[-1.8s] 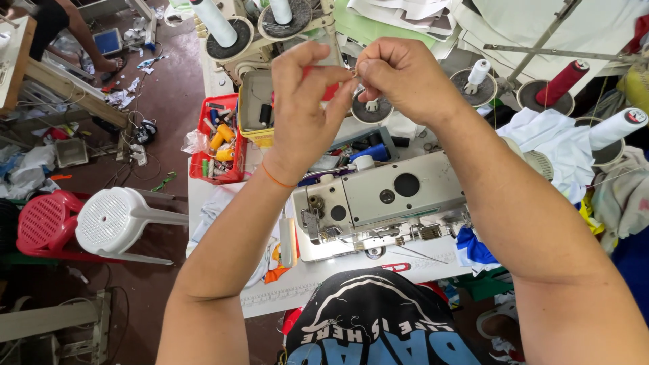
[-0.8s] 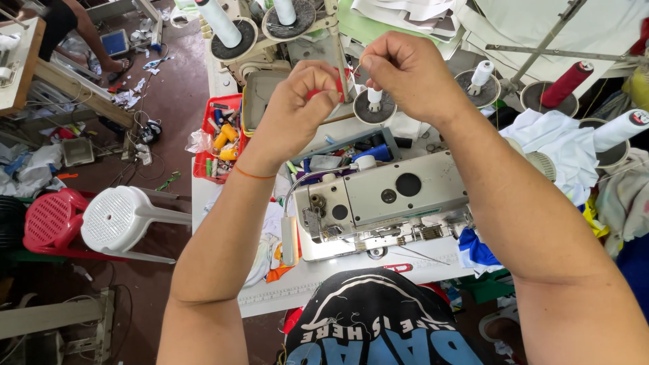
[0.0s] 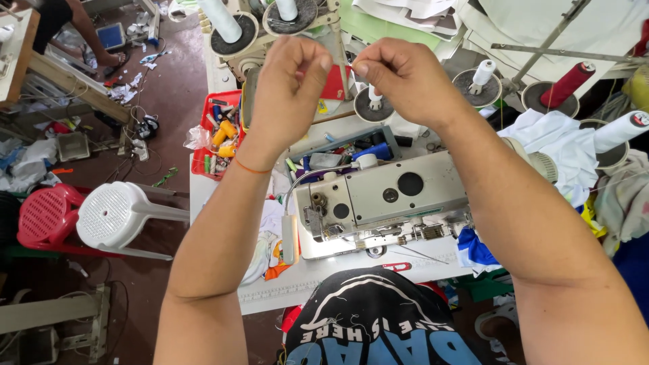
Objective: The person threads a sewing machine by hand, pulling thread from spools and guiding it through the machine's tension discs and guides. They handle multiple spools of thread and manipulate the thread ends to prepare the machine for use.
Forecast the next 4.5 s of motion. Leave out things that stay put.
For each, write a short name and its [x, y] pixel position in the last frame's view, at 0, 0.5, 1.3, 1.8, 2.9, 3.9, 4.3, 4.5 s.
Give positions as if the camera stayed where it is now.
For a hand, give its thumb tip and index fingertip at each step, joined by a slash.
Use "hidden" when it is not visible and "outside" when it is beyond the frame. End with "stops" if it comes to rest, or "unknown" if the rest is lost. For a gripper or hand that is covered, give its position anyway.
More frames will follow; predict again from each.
yellow thread strand: [343, 65] [345, 48] [361, 45] [364, 49] [366, 52] [363, 60] [357, 69] [351, 79]
left hand: [326, 57]/[325, 69] [320, 33]/[320, 45] [356, 40]/[349, 63] [350, 51]/[360, 51] [357, 53]/[355, 60] [349, 64]/[351, 72] [337, 86]/[336, 97] [330, 97]/[333, 104]
right hand: [359, 66]/[360, 74] [367, 56]/[368, 68] [366, 44]/[363, 50] [376, 44]/[377, 58] [370, 52]/[373, 64] [374, 49]/[376, 61] [378, 51]/[381, 64] [371, 59]/[372, 57]

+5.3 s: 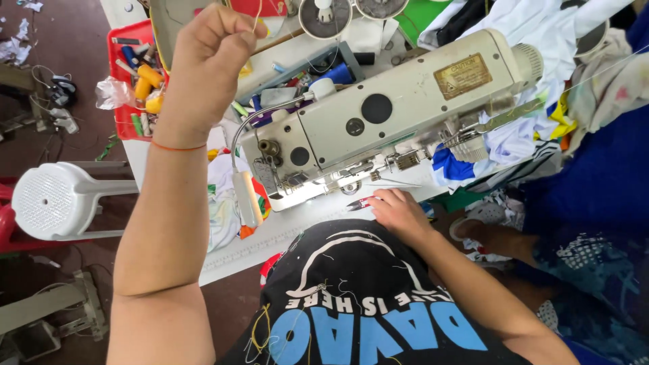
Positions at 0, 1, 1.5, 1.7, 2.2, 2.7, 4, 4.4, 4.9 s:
red thread snips: [363, 204] [362, 206] [362, 206] [362, 206] [360, 201] [349, 127] [376, 216] [377, 190] [377, 190]
yellow thread strand: [259, 14] [228, 3] [236, 9] [239, 18] [248, 36] [249, 33] hidden hidden hidden
left hand: [248, 36]/[250, 42] [206, 25]/[203, 39] [223, 31]/[224, 49] [233, 42]/[218, 57] [244, 50]/[248, 61] [241, 45]/[249, 57] [166, 132]/[169, 130] [318, 61]/[317, 64] outside
right hand: [375, 215]/[371, 207] outside unknown

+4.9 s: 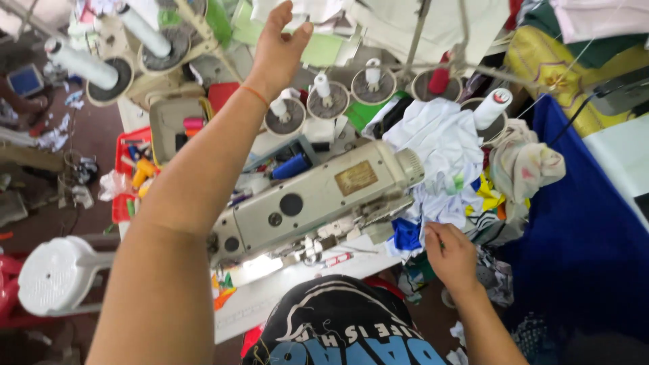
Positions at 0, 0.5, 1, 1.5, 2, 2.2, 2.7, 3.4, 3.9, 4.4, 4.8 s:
yellow thread strand: hidden [280, 20] [286, 30] [312, 52] [320, 80] [320, 83] [315, 80] [324, 70] [318, 100] [329, 91] [330, 93]
left hand: [306, 24]/[289, 4] outside outside [281, 32]/[285, 39] [308, 84]/[310, 89] [314, 90]/[315, 94] [315, 87]/[318, 92] [319, 67]/[322, 74] [323, 81]/[326, 84] [325, 75]/[327, 77] [327, 81]/[331, 85]
right hand: [429, 232]/[426, 226] [457, 182]/[456, 177] [457, 155]/[456, 150] [416, 99]/[413, 98] [338, 81]/[331, 76] [325, 77]/[316, 61] [321, 81]/[311, 77] [325, 68]/[323, 69] [344, 57]/[342, 63] stops

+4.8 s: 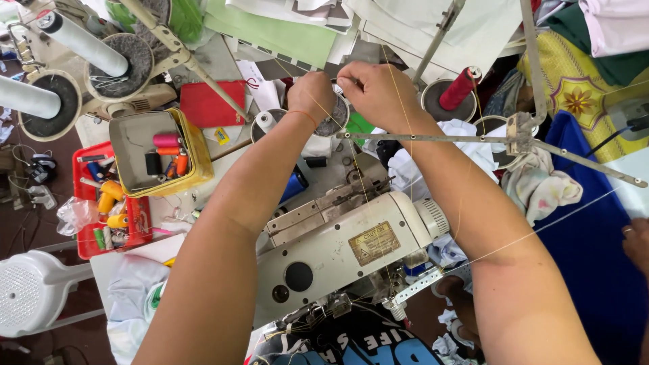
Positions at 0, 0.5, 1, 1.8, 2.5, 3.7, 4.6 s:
yellow thread strand: [329, 112] [328, 105] [300, 63] [276, 107] [284, 122] [314, 96] [294, 91]
left hand: [322, 92]/[326, 95] [317, 71]/[318, 82] [292, 67]/[296, 74] [254, 113]/[264, 97] [277, 126]/[270, 125] [264, 77]/[265, 87] [285, 86]/[292, 97]
right hand: [345, 81]/[343, 87] [345, 74]/[342, 82] [304, 59]/[302, 65] [282, 114]/[288, 125] [292, 125]/[293, 131] [310, 73]/[314, 84] [297, 84]/[298, 89]

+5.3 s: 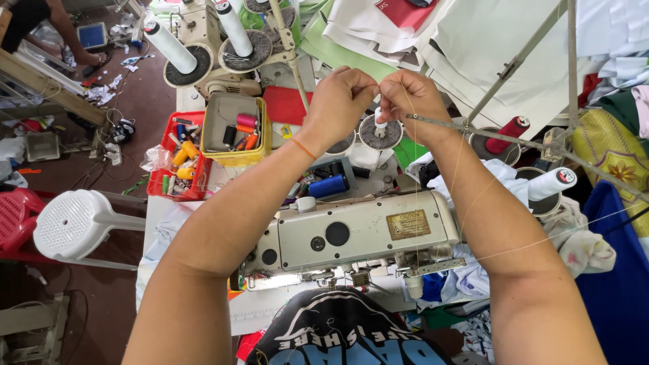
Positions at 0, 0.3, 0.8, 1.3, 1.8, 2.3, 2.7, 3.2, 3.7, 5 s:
left hand: [374, 88]/[369, 100] [374, 91]/[372, 94] [378, 93]/[379, 82] [369, 92]/[373, 85] [379, 97]/[376, 91] [370, 99]/[369, 97] [366, 102]/[367, 97] [362, 110]/[363, 106] [365, 116]/[364, 113] [369, 109]/[371, 114]

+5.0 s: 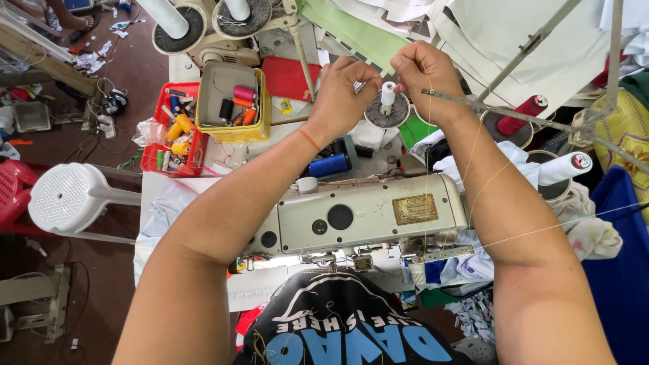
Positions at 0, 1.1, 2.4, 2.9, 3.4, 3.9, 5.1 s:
yellow thread strand: [388, 75] [375, 108] hidden hidden hidden hidden hidden
yellow thread strand: [475, 142] hidden [474, 93] [433, 76] [440, 53] [435, 76] [391, 81]
left hand: [378, 82]/[380, 87] [367, 110]/[365, 109] [454, 66]/[455, 71] [435, 67]/[438, 72] [427, 63]/[427, 70] [430, 94]/[435, 99] [373, 81]/[375, 90]
right hand: [394, 58]/[400, 70] [527, 265]/[518, 254] [467, 94]/[467, 89] [433, 82]/[440, 80] [462, 52]/[460, 57] [427, 75]/[422, 83] [408, 64]/[405, 73]

